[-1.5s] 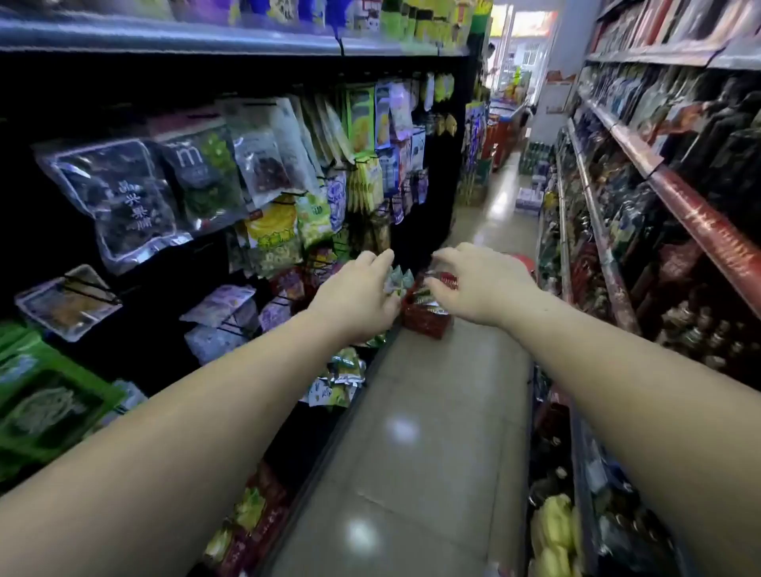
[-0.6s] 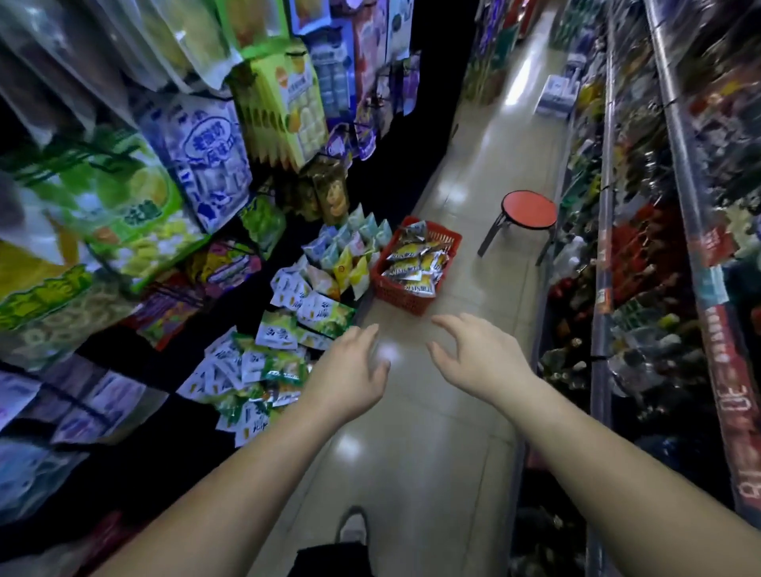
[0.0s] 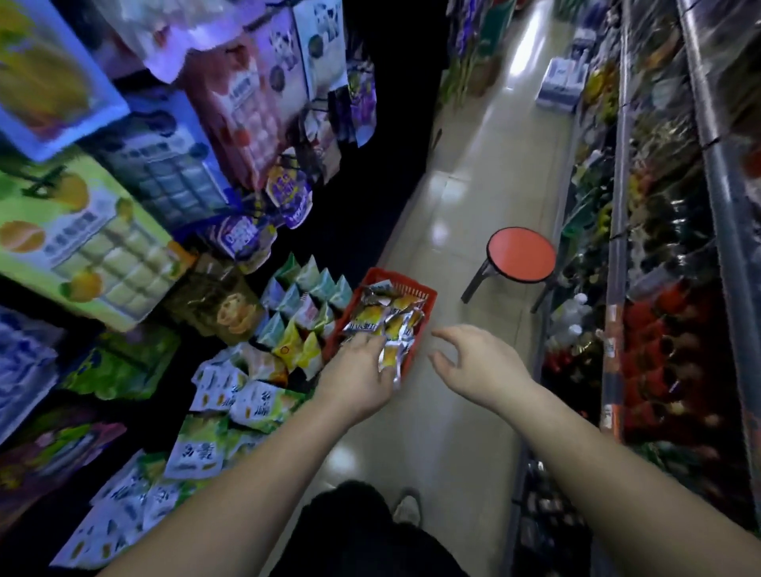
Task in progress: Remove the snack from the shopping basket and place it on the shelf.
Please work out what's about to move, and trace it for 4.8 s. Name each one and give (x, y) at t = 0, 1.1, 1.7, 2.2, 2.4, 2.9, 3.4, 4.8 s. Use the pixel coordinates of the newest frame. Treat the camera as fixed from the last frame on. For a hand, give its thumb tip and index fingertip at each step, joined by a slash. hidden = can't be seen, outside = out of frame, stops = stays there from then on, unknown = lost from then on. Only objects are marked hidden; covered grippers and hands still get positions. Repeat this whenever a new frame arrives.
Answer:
left hand: (391, 367)/(383, 338) (441, 177)/(423, 177) (401, 195)/(383, 204) (416, 191)/(401, 204) (421, 218)/(406, 231) (401, 283)/(389, 298) (397, 287)/(383, 305) (377, 315)/(377, 313)
right hand: (435, 351)/(435, 340) (452, 156)/(445, 161) (395, 167)/(386, 176) (400, 185)/(392, 196) (405, 213)/(397, 221) (392, 278)/(380, 285) (390, 278)/(377, 287) (370, 296)/(368, 294)

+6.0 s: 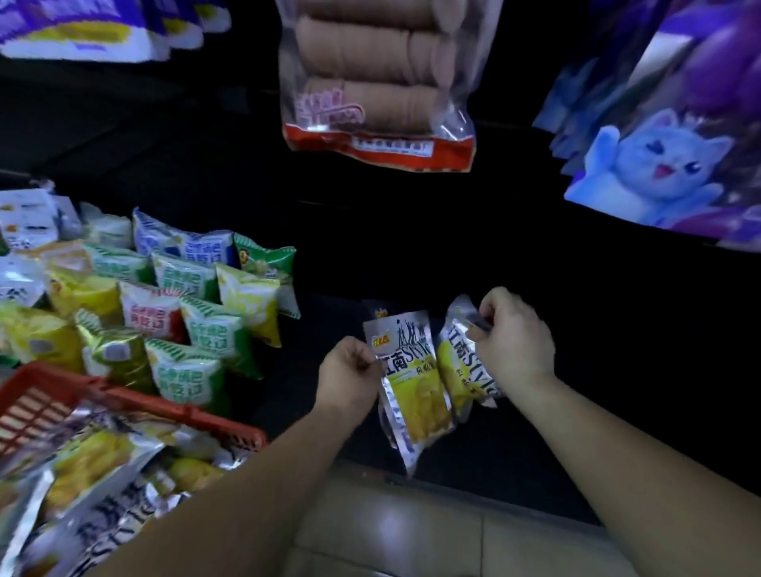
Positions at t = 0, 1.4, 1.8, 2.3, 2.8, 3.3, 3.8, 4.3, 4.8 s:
silver and yellow snack packet: (466, 357) hidden hidden hidden hidden hidden hidden (458, 418) (458, 418)
bunch of silver and yellow snack packets: hidden outside outside (79, 468) (112, 493) (100, 489) (36, 466) (215, 423) (425, 388)
silver and yellow snack packet: hidden outside (97, 551) (126, 536) (98, 566) (64, 561) outside (174, 503) (555, 425)
left hand: (377, 367)/(368, 367) outside outside outside outside outside outside (52, 454)/(59, 382) (448, 379)/(449, 336)
right hand: (469, 329)/(485, 319) (33, 563)/(15, 521) (58, 484)/(61, 482) (101, 469)/(98, 469) (94, 473)/(96, 473) (67, 458)/(58, 460) (17, 450)/outside (243, 415)/(196, 390) (593, 380)/(572, 351)

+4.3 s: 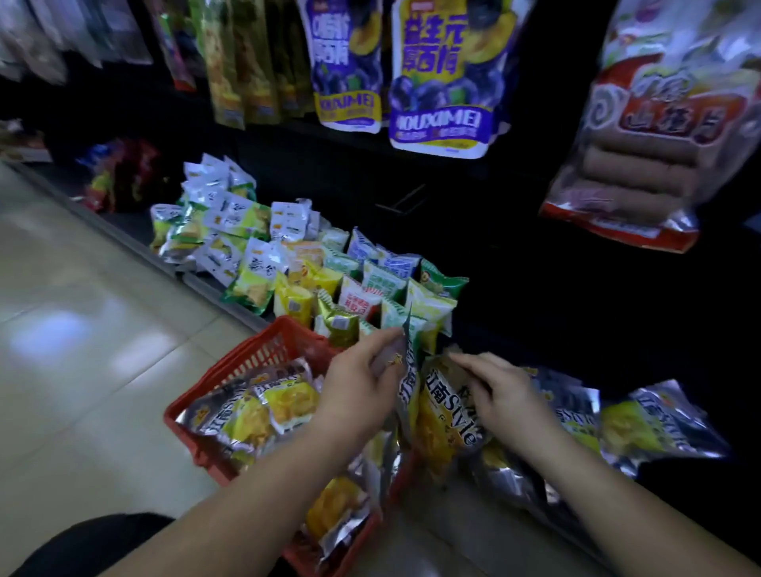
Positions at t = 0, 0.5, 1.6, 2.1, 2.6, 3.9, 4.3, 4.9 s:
bunch of silver and yellow snack packets: (398, 393) (575, 428) (545, 427) stops
silver and yellow snack packet: (446, 414) (735, 471) (709, 462) hidden hidden hidden hidden hidden
bunch of silver and yellow snack packets: (285, 399) (285, 399) (285, 399) (285, 399) (291, 393) (292, 337) (320, 350) (426, 352)
silver and yellow snack packet: hidden hidden hidden hidden hidden (299, 403) (324, 434) (554, 425)
left hand: (396, 361)/(403, 325) (634, 405)/(638, 374) (494, 443)/(486, 419) (303, 413)/(291, 407) (302, 405)/(265, 402) (269, 377)/(253, 347) (291, 391)/(276, 360) (433, 384)/(429, 342)
right hand: (472, 381)/(448, 355) outside/(759, 420) (537, 414)/(537, 407) (331, 412)/(332, 395) (297, 401)/(307, 384) (303, 372)/(298, 338) (356, 398)/(335, 362) (555, 400)/(538, 368)

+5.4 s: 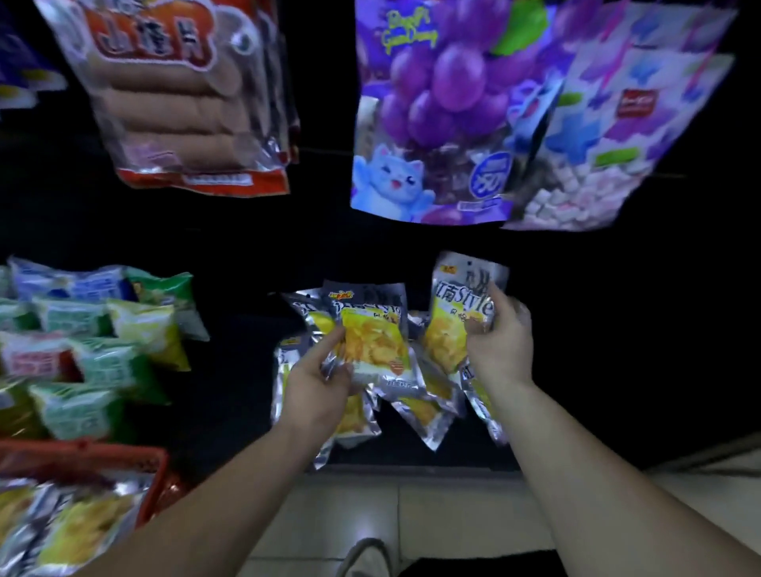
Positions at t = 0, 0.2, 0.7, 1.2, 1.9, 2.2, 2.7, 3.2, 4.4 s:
bunch of silver and yellow snack packets: (371, 339) (397, 348) (412, 342) (412, 342) hidden hidden hidden hidden hidden
silver and yellow snack packet: (458, 321) (494, 333) (531, 366) stops
bunch of silver and yellow snack packets: hidden hidden (94, 525) (94, 525) outside (56, 565) (61, 556) (27, 569) outside
left hand: (347, 364)/(342, 325) (379, 364)/(360, 332) (227, 474)/(217, 433) outside/(7, 553) outside outside outside outside outside
right hand: (469, 319)/(489, 289) (443, 325)/(473, 304) (281, 405)/(295, 389) (35, 534)/(49, 511) outside/(27, 503) (31, 547)/(38, 482) outside/(29, 521) outside (46, 548)/(41, 509)

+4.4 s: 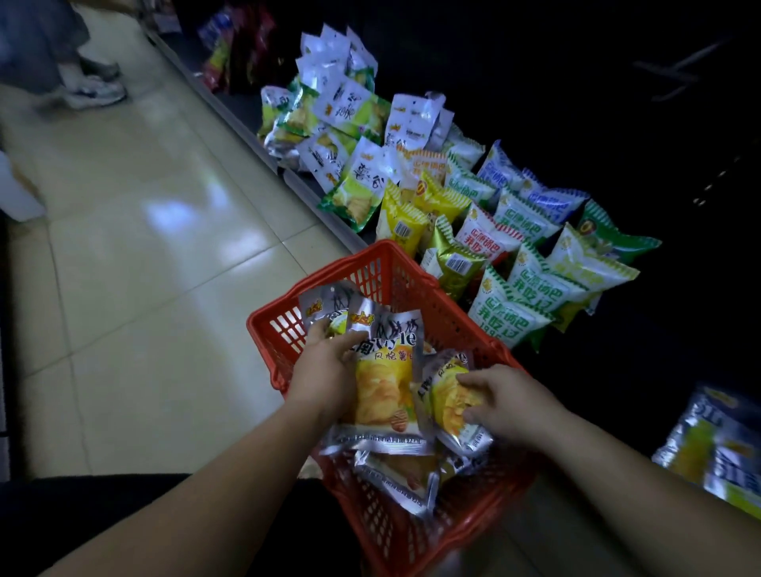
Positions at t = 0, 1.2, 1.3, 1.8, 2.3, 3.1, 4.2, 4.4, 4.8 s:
bunch of silver and yellow snack packets: (380, 381) outside outside outside outside hidden hidden hidden hidden
silver and yellow snack packet: (455, 402) outside outside outside outside hidden hidden hidden hidden
bunch of silver and yellow snack packets: hidden hidden hidden hidden (417, 446) (418, 420) (415, 423) (423, 417) (431, 386)
left hand: (351, 350)/(368, 334) outside outside outside (486, 409)/(484, 387) (409, 426)/(390, 385) (426, 425)/(382, 375) (429, 419)/(393, 373) (437, 402)/(412, 358)
right hand: (459, 416)/(455, 376) outside outside outside (543, 444)/(531, 419) (451, 408)/(456, 389) (413, 400)/(432, 370) (420, 416)/(419, 370) (436, 400)/(419, 364)

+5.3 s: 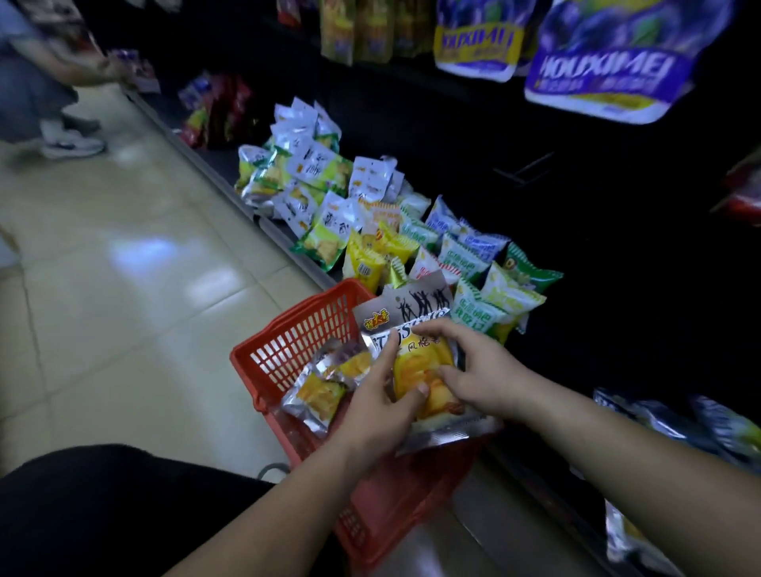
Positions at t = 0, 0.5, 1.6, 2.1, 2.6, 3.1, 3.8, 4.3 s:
bunch of silver and yellow snack packets: (419, 363) (751, 402) outside hidden hidden hidden hidden hidden
bunch of silver and yellow snack packets: hidden (384, 428) (384, 428) (384, 428) (372, 421) (365, 415) (372, 415) (382, 419)
left hand: (422, 386)/(397, 332) (702, 432)/(683, 358) (474, 418)/(466, 388) (374, 380)/(346, 365) (354, 402)/(352, 403) (366, 395)/(328, 364) (344, 385)/(346, 372) (354, 394)/(361, 384)
right hand: (438, 367)/(411, 331) outside/(750, 369) (519, 402)/(521, 409) (394, 390)/(395, 379) (373, 396)/(373, 372) (389, 386)/(393, 378) (396, 389)/(392, 380) (409, 405)/(404, 381)

